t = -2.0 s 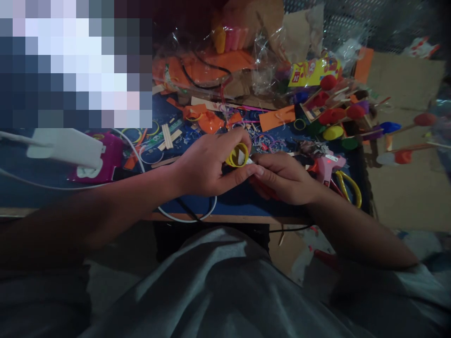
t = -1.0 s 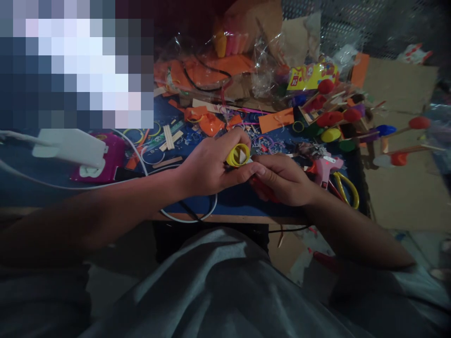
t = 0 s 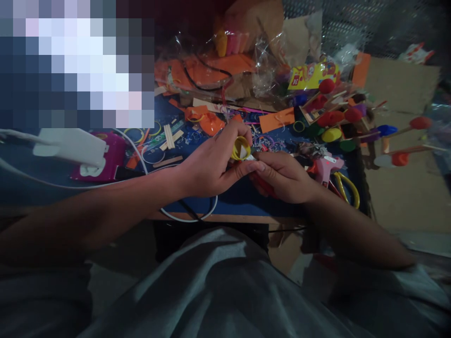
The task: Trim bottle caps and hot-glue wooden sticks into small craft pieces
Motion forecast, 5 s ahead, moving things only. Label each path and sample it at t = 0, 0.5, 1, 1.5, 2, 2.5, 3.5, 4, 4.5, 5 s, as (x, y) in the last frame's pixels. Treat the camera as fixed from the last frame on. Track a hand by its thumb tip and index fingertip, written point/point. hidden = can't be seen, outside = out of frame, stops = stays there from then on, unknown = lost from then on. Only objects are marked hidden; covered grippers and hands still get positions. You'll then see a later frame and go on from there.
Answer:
red utility knife: (262, 176) (262, 176) (263, 176) (264, 176) (266, 176) (262, 175) (264, 176) (263, 176) (263, 178) (265, 166)
left hand: (260, 172)/(250, 146) (262, 177)/(252, 135) (260, 169)/(249, 145) (260, 170)/(252, 136) (260, 160)/(259, 135) (248, 151)/(253, 145) (265, 173)/(254, 147) (262, 175)/(248, 144) (265, 178)/(243, 153) (238, 130)/(233, 140)
right hand: (252, 167)/(258, 183) (252, 163)/(258, 180) (252, 163)/(257, 179) (253, 163)/(258, 179) (254, 161)/(257, 168) (251, 163)/(256, 176) (251, 163)/(260, 177) (251, 164)/(261, 179) (247, 173)/(258, 182) (242, 180)/(251, 165)

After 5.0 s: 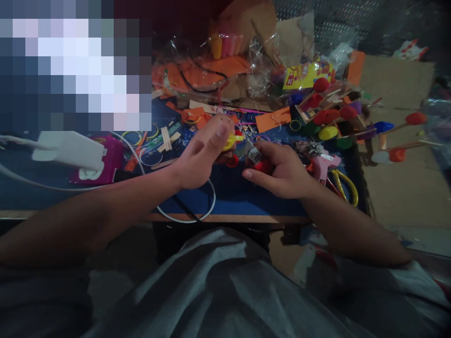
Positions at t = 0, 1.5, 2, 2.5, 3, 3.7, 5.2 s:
yellow bottle cap: (230, 142) (222, 149) (226, 156) (229, 158) (234, 146) stops
red utility knife: (261, 165) (273, 142) (267, 147) (260, 155) (263, 151) (271, 147) (294, 147)
red bottle cap: hidden (237, 134) (237, 134) (237, 134) (237, 134) (245, 145) (246, 139)
left hand: (231, 131)/(229, 141) (233, 153)/(225, 150) (231, 161)/(233, 161) (235, 169)/(233, 154) (218, 149)/(224, 140) (240, 157)/(244, 135) (242, 160)/(250, 129)
right hand: (238, 180)/(248, 165) (253, 142)/(258, 128) (249, 151)/(252, 145) (248, 160)/(242, 156) (248, 155)/(246, 153) (249, 152)/(251, 153) (298, 138)/(260, 107)

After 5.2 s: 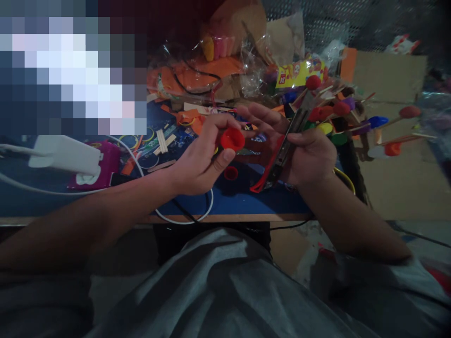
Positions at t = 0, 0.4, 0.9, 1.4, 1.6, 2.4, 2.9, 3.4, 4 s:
red utility knife: (285, 146) (291, 135) (283, 141) (283, 141) (293, 132) (280, 143) (285, 140) (297, 133) (288, 132)
red bottle cap: (233, 140) (239, 155) (238, 136) (241, 139) (239, 140) (246, 145) (232, 125) (237, 131) (249, 152)
left hand: (235, 160)/(242, 129) (241, 176)/(251, 145) (243, 152)/(247, 127) (245, 154)/(249, 131) (244, 154)/(247, 131) (250, 163)/(253, 140) (238, 138)/(240, 118) (236, 147)/(245, 125) (245, 172)/(255, 150)
right hand: (289, 137)/(250, 108) (296, 123)/(268, 93) (279, 139)/(249, 108) (276, 137)/(248, 113) (294, 125)/(265, 104) (265, 151)/(240, 121) (271, 139)/(249, 125) (261, 134)/(265, 136) (254, 133)/(260, 136)

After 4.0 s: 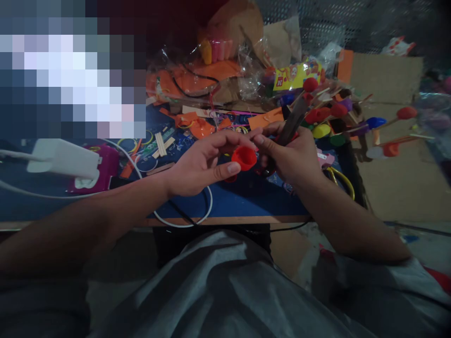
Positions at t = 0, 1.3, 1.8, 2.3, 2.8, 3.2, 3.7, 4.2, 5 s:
red utility knife: (285, 134) (295, 136) (292, 134) (296, 132) (307, 114) (272, 139) (256, 156) stops
red bottle cap: (244, 158) (228, 132) (231, 134) (247, 167) (234, 136) (224, 126) (216, 127) (213, 128) (215, 132)
left hand: (243, 175)/(253, 153) (230, 141)/(234, 125) (234, 145)/(236, 129) (248, 187)/(253, 163) (236, 151)/(238, 128) (225, 129)/(228, 119) (219, 124)/(221, 118) (220, 130)/(226, 121) (240, 152)/(226, 125)
right hand: (252, 136)/(258, 139) (275, 133)/(275, 115) (272, 129)/(274, 117) (309, 102)/(278, 105) (291, 111)/(274, 119) (276, 145)/(248, 145) (239, 165)/(233, 148) stops

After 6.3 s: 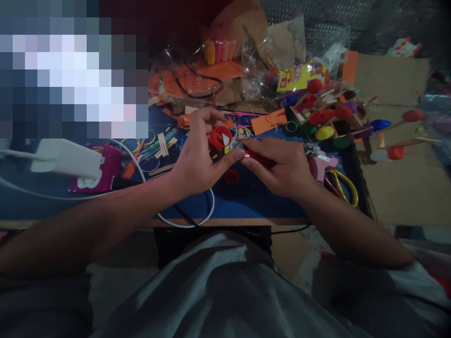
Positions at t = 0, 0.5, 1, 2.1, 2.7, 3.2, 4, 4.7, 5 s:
red bottle cap: (221, 138) (222, 141) (221, 147) (222, 140) (223, 131) (219, 126) (217, 126) (220, 129) (224, 132)
left hand: (247, 157)/(225, 121) (248, 161)/(227, 137) (247, 157)/(227, 145) (245, 158)/(230, 137) (231, 139)/(228, 138) (226, 132)/(225, 138) (222, 127)/(230, 134) (228, 128)/(233, 132) (223, 128)/(237, 121)

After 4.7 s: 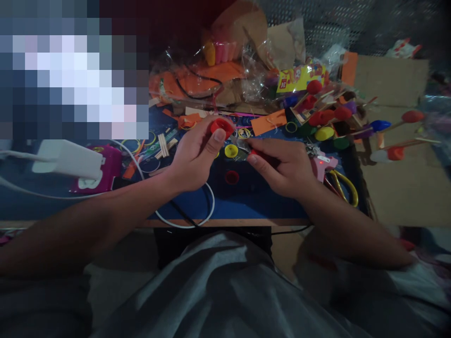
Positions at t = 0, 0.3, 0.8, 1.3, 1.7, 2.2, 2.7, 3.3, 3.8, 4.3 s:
red utility knife: (261, 155) (261, 157) (255, 161) (254, 161) (254, 159) (254, 161) (255, 159) (254, 160) stops
red bottle cap: (221, 130) (225, 132) (222, 140) (221, 141) (221, 140) (221, 142) (220, 142) (221, 141) (222, 146) (219, 148)
left hand: (228, 129)/(233, 133) (223, 129)/(237, 122) (243, 163)/(230, 135) (244, 160)/(228, 140) (245, 160)/(229, 126) (244, 162)/(227, 139) (246, 162)/(226, 129) (244, 161)/(225, 133) (246, 164)/(225, 140) (250, 170)/(226, 142)
right hand: (246, 161)/(237, 146) (244, 162)/(237, 146) (240, 167)/(233, 147) (239, 167)/(232, 147) (241, 164)/(234, 145) (240, 167)/(232, 146) (241, 164)/(234, 145) (240, 165)/(233, 146) (241, 167)/(233, 149) (240, 170)/(231, 152)

